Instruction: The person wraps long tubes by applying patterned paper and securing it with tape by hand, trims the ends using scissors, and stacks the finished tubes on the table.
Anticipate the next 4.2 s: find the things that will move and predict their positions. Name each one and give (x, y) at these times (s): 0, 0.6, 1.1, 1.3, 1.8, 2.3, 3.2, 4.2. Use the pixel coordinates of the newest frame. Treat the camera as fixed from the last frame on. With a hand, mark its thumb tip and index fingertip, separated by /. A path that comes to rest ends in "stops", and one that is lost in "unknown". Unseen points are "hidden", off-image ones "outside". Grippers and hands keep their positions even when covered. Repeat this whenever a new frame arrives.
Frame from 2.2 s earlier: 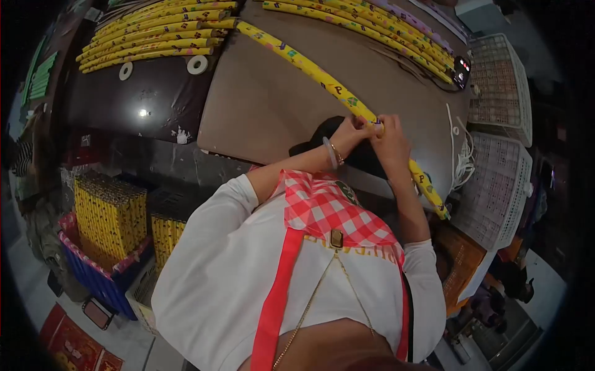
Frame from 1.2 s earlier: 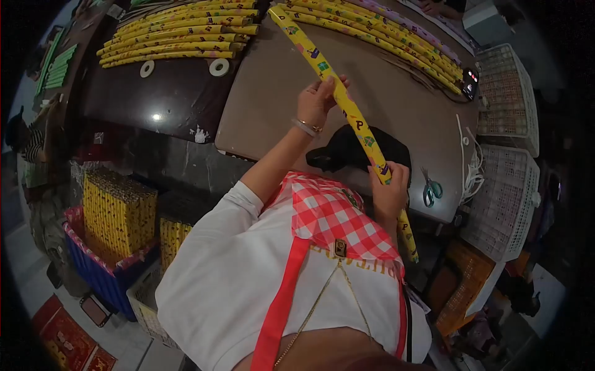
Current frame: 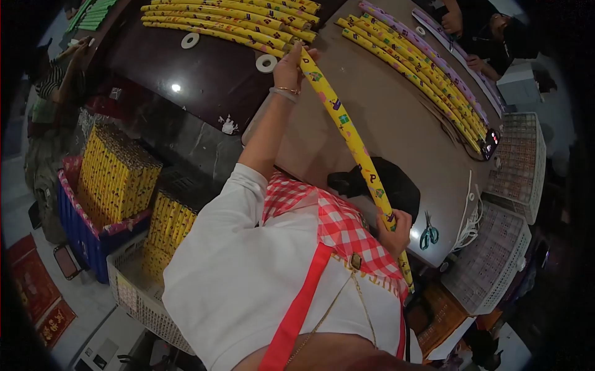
yellow patterned paper tube: (359, 152) (343, 148) (320, 115) (320, 112) (308, 101) (313, 125) (306, 142) (302, 152)
left hand: (296, 45)/(307, 50) (301, 91)/(332, 98) (289, 101)/(320, 98) (290, 97)/(322, 95) (284, 99)/(316, 94) (255, 75)/(284, 74) (195, 62)/(213, 63) (192, 67)/(209, 67)
right hand: (380, 215)/(395, 212) (361, 182)/(378, 159) (321, 136)/(318, 114) (323, 127)/(325, 104) (318, 128)/(317, 109) (352, 142)/(348, 130) (370, 204)/(363, 199) (361, 201)/(361, 212)

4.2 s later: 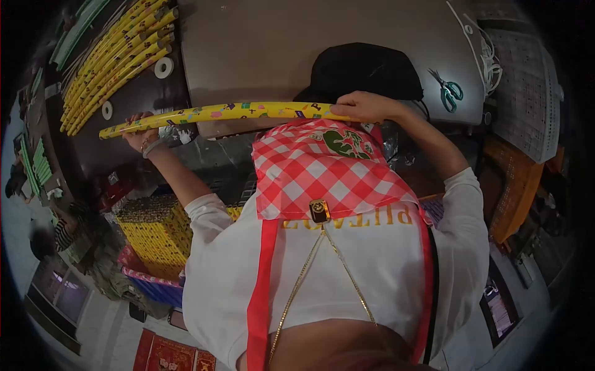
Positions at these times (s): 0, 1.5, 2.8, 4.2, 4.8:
yellow patterned paper tube: (242, 110) (241, 113) (93, 53) hidden hidden
left hand: (118, 133)/(126, 121) (129, 132)/(137, 124) (184, 100)/(163, 108) (181, 117)/(171, 116) (219, 218)/(226, 211)
right hand: (333, 111)/(346, 119) (322, 121)/(329, 119) (163, 15)/(168, 2) (169, 148)/(163, 145) (192, 144)/(180, 142)

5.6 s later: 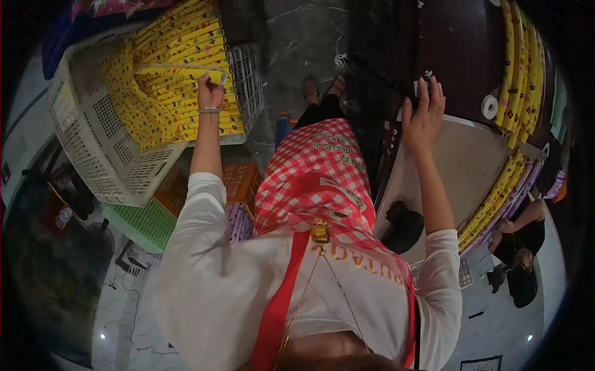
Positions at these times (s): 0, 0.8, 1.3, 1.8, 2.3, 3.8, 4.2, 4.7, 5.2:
yellow patterned paper tube: (177, 70) (187, 78) (211, 89) (426, 60) (447, 171) (417, 222) (411, 217) stops
left hand: (204, 73)/(207, 73) (221, 90)/(221, 81) (283, 137)/(282, 121) (420, 202)/(432, 172) (433, 199)/(448, 205) (436, 219)/(440, 221) (426, 224)/(432, 222) stops
right hand: (412, 98)/(423, 80) (409, 97)/(419, 78) (409, 97)/(421, 78) (426, 125)/(475, 103) (421, 251)/(442, 253) (405, 264)/(413, 266) (400, 256)/(405, 255) (398, 256)/(403, 255) (406, 271)/(407, 269)

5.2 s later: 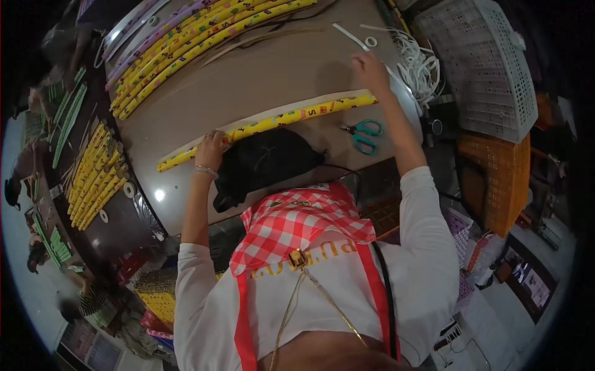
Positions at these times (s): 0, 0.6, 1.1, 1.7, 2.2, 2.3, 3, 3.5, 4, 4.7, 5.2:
yellow patterned paper tube: (271, 122) (267, 123) (257, 121) (257, 121) (257, 121) (257, 121) (268, 120) (259, 123) (253, 126) (248, 128) (248, 128)
small white tape roll: (371, 42) (363, 36) (237, 134) (174, 207) (187, 198) (195, 190) (292, 107) (297, 102) (290, 106) (203, 196) (203, 204)
left hand: (224, 144)/(222, 134) (222, 145)/(219, 133) (222, 164)/(209, 146) (172, 217)/(161, 212) (183, 205)/(179, 198) (190, 198)/(188, 192) (178, 165)/(176, 151) (178, 162)/(177, 157) (182, 164)/(177, 157) (201, 203)/(197, 188) (188, 199)/(198, 189)
right hand: (356, 61)/(354, 57) (366, 43)/(366, 39) (249, 138)/(242, 137) (185, 209)/(176, 210) (192, 207)/(188, 201) (200, 200)/(196, 193) (297, 121)/(294, 106) (298, 119)/(297, 104) (293, 123)/(291, 104) (203, 210)/(206, 198) (208, 207)/(199, 205)

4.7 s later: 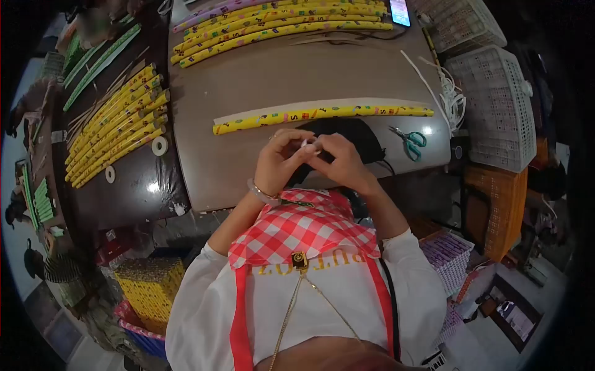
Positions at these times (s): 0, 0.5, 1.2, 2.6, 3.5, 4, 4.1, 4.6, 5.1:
small white tape roll: (310, 146) (302, 157) (293, 146) (295, 165) (293, 160) (291, 166) (290, 166) (306, 152) (296, 142)
left hand: (310, 151)/(307, 134) (290, 145)/(296, 141) (285, 148)/(284, 130) (285, 170)/(286, 159) (279, 170)/(280, 158) (278, 174)/(281, 168) (276, 172)/(278, 168) (268, 184)/(267, 178) (225, 163)/(222, 160)
right hand: (308, 159)/(313, 148) (311, 158)/(301, 154) (307, 150)/(302, 147) (303, 168)/(299, 166) (298, 163)/(295, 152) (295, 168)/(291, 158) (295, 167)/(290, 158) (305, 156)/(304, 143) (299, 150)/(292, 141)

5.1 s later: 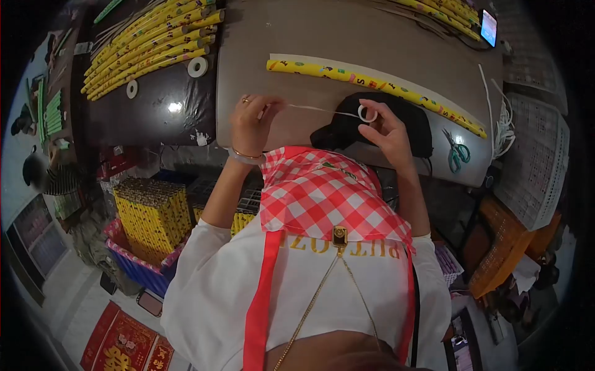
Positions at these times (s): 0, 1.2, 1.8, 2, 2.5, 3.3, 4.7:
yellow patterned paper tube: (386, 87) (379, 86) (376, 88) stops
small white tape roll: (368, 112) (337, 61) (336, 62) (337, 62) (337, 61) (335, 60) (332, 59)
left hand: (280, 107)/(279, 102) (272, 56)/(268, 55) (272, 58)/(257, 49) (273, 58)/(257, 50) stops
right hand: (368, 122)/(364, 109) (327, 60)/(337, 58) stops

